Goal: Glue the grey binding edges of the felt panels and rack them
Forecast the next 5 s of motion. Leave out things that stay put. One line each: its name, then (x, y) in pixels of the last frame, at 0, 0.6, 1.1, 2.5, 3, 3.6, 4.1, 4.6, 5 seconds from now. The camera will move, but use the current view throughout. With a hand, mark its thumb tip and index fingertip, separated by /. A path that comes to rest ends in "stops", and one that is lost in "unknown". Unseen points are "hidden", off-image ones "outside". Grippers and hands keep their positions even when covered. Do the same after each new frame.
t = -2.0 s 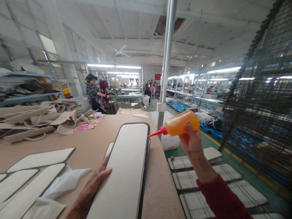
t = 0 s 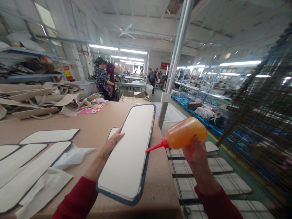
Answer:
orange glue bottle with red nozzle: (185, 134) (186, 141) (186, 143) (191, 153) (186, 153) (181, 154) (177, 155) (182, 152) (202, 148)
white felt panel with grey binding: (129, 152) (134, 143) (133, 141) hidden (133, 135) (133, 132) (134, 130) (130, 130) (130, 133)
right hand: (195, 134)/(190, 122) (197, 141)/(190, 127) (196, 144)/(190, 130) (195, 156)/(205, 146) (191, 156)/(201, 147) (185, 156)/(194, 146) (181, 158)/(190, 147) (194, 152)/(186, 145) (214, 148)/(209, 141)

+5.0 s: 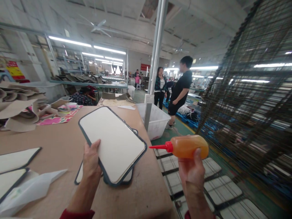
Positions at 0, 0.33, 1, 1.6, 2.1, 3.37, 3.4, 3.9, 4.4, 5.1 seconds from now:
orange glue bottle with red nozzle: (188, 147) (183, 150) (155, 159) (164, 149) (160, 162) (195, 140) (196, 140) (203, 144) (205, 147) (204, 148)
white felt panel with grey binding: (113, 143) (114, 140) (128, 134) (154, 137) (138, 153) (110, 170) (110, 171) (113, 172) (116, 171) (120, 169)
left hand: (101, 141)/(95, 138) (103, 141)/(98, 137) (136, 139)/(143, 136) (149, 172)/(151, 166) (136, 140)/(140, 132) (113, 151)/(121, 147) (113, 151)/(122, 147) (112, 153)/(122, 148) (115, 154)/(124, 148) (118, 157)/(126, 150)
right hand: (198, 146)/(193, 139) (194, 148)/(187, 141) (165, 155)/(156, 150) (173, 146)/(165, 143) (169, 155)/(159, 151) (207, 140)/(197, 128) (207, 141)/(198, 128) (216, 147)/(207, 133) (215, 150)/(210, 136) (213, 153)/(214, 138)

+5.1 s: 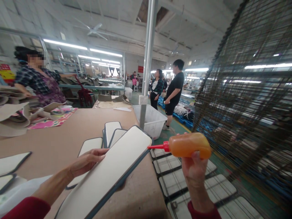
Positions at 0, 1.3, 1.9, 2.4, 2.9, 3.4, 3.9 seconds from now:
orange glue bottle with red nozzle: (188, 146) (180, 147) (178, 149) (175, 150) (173, 152) (172, 152) (170, 152)
white felt panel with grey binding: (109, 170) (114, 172) (116, 173) (118, 171) (120, 168) (122, 163) (123, 157)
left hand: (107, 158)/(117, 151) (112, 157)/(120, 150) (115, 154)/(122, 148) (117, 152)/(123, 145) (118, 147)/(124, 142) (120, 144)/(125, 140) (120, 143)/(123, 138)
right hand: (195, 150)/(198, 136) (185, 151)/(187, 138) (183, 153)/(184, 139) (180, 154)/(182, 140) (179, 155)/(180, 140) (177, 155)/(179, 139) (175, 155)/(177, 139)

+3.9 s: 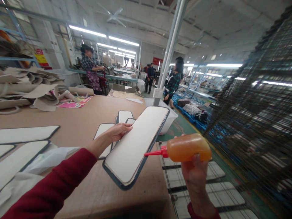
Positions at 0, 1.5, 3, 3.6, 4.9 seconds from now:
orange glue bottle with red nozzle: (188, 148) (184, 156) (200, 148) (208, 124) (218, 162)
white felt panel with grey binding: (136, 144) (134, 132) hidden (130, 137) (166, 168)
left hand: (135, 131)/(138, 127) (128, 126)/(130, 123) unknown
right hand: (195, 152)/(196, 136) (191, 160)/(193, 145) (215, 151)/(208, 142) (219, 126)/(220, 122) (227, 168)/(232, 158)

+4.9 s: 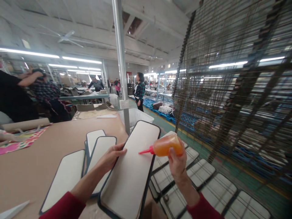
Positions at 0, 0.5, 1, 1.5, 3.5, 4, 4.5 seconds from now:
orange glue bottle with red nozzle: (167, 146) (174, 149) (183, 148) (193, 149) hidden hidden (219, 184)
white felt panel with grey binding: (131, 170) (134, 167) (144, 168) (159, 171) (175, 161) stops
left hand: (131, 151)/(132, 145) (132, 150)/(133, 144) (141, 149)/(143, 145) (156, 157)/(160, 149) (172, 157)/(173, 154) (171, 155)/(172, 155) (167, 171)/(166, 170)
right hand: (169, 148)/(175, 139) (179, 150)/(183, 142) (187, 146)/(191, 141) (198, 151)/(200, 145) unknown

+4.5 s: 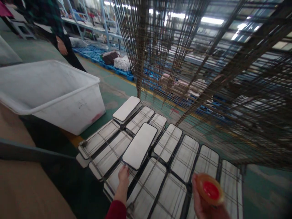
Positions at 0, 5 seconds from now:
white felt panel with grey binding: (140, 145) (140, 115)

